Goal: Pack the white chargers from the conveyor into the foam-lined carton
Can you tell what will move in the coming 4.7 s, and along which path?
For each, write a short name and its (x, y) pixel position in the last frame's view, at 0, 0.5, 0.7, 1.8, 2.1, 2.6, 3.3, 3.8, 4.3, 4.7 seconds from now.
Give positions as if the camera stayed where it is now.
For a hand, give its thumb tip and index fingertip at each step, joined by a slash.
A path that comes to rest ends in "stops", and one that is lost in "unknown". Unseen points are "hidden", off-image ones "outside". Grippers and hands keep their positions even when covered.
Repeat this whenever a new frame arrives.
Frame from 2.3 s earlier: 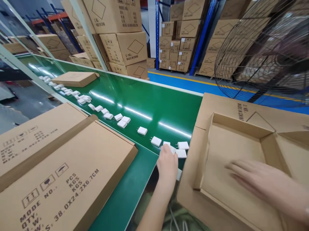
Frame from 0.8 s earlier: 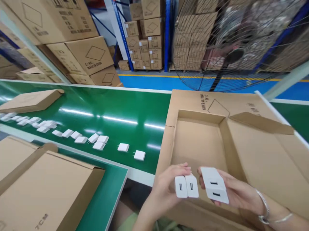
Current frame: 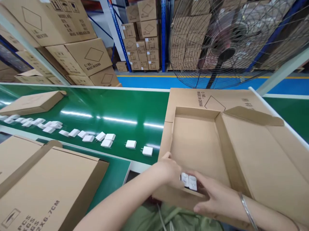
open cardboard carton: (197, 153) (197, 153) (197, 153) (197, 153) (197, 153) (197, 153) (197, 153) (189, 147) (182, 144) (181, 146)
pair of white chargers: (184, 180) (158, 168) stops
pair of white chargers: (193, 183) (170, 171) stops
stack of four white chargers: hidden hidden hidden (117, 144) (140, 131) (137, 143) (180, 148) (204, 157) (200, 157) (194, 167)
left hand: (185, 184)/(176, 178) (150, 153)/(156, 147) (146, 151)/(150, 147) unknown
right hand: (195, 202)/(185, 178) (187, 168)/(181, 161) (152, 135)/(152, 135) (111, 146)/(113, 142) (141, 135)/(138, 131) (135, 148)/(135, 139) (170, 128)/(171, 145) (190, 137)/(185, 151) (187, 137)/(183, 154) (181, 161)/(189, 164)

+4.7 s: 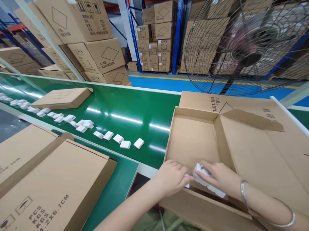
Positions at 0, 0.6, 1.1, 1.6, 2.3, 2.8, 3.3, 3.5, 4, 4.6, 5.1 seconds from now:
stack of four white chargers: (209, 180) (199, 187) stops
pair of white chargers: hidden hidden (137, 147) (146, 145) (198, 166) (205, 172) (229, 180) hidden hidden hidden (209, 192)
stack of three white chargers: hidden hidden hidden hidden (122, 141) (130, 143) (132, 142) (129, 142) (132, 143) (136, 139) (143, 146)
left hand: (193, 177)/(188, 174) (148, 149)/(153, 144) (132, 150)/(135, 146) (144, 150)/(148, 139) (132, 143)/(128, 144) (140, 148)/(133, 146) (138, 144)/(134, 144) (133, 144)/(129, 143) (135, 145)/(132, 143) (128, 146)/(129, 142) (138, 154)/(137, 145)
right hand: (194, 171)/(202, 174) (182, 161)/(178, 156) (145, 146)/(143, 144) (152, 151)/(146, 142) (205, 156)/(189, 156) (213, 164)/(192, 163) (232, 184)/(226, 173) unknown

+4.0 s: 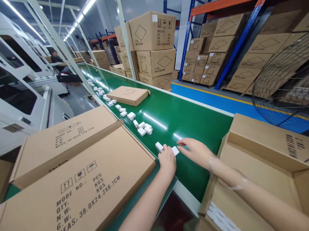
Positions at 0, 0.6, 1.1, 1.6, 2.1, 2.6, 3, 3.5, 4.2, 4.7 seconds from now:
stack of three white chargers: (168, 150) (175, 148) (181, 158) (180, 162) (236, 192) (276, 229) (238, 199) (223, 207) stops
bunch of white chargers: hidden (153, 133) (153, 133) (153, 133) (153, 133) (153, 133) (153, 133) (164, 142) (170, 146) (180, 150)
left hand: (172, 154)/(169, 150) (169, 153)/(170, 149) (175, 165)/(175, 154) (175, 159)/(173, 161) (177, 157)/(176, 160) (178, 158)/(177, 161) (178, 159)/(177, 161) (167, 152)/(169, 150) (167, 154)/(165, 149) (178, 159)/(176, 146)
right hand: (177, 146)/(175, 145) (181, 142)/(184, 143) (183, 167)/(181, 149) (181, 168)/(178, 162) (244, 179)/(224, 177) (272, 208)/(245, 203) (234, 194)/(226, 190) (227, 195)/(217, 183) (170, 145)/(172, 145) (179, 147)/(180, 148)

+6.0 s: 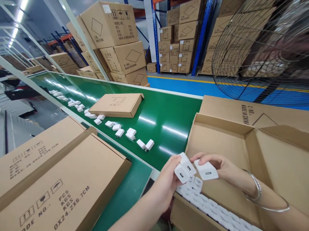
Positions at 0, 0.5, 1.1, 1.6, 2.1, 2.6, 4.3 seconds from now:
bunch of white chargers: (194, 169) (228, 181) (215, 198) stops
bunch of white chargers: (145, 145) (145, 145) (153, 146) (164, 150) (179, 160) (209, 178) (239, 214)
left hand: (181, 156)/(185, 162) (226, 189)/(225, 169) (159, 147)/(153, 146) (164, 154)/(155, 138) (163, 155)/(164, 148) (201, 181)/(205, 165) (161, 145)/(167, 142)
right hand: (204, 174)/(199, 167) (236, 185)/(232, 183) (215, 170)/(209, 167) (169, 140)/(167, 139) (137, 139)/(140, 140) (229, 182)/(223, 174) (246, 199)/(251, 219)

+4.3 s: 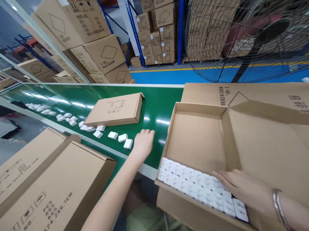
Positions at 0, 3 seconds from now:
left hand: (143, 140)/(149, 136) (127, 140)/(132, 136)
right hand: (217, 173)/(224, 188) (146, 158)/(144, 159)

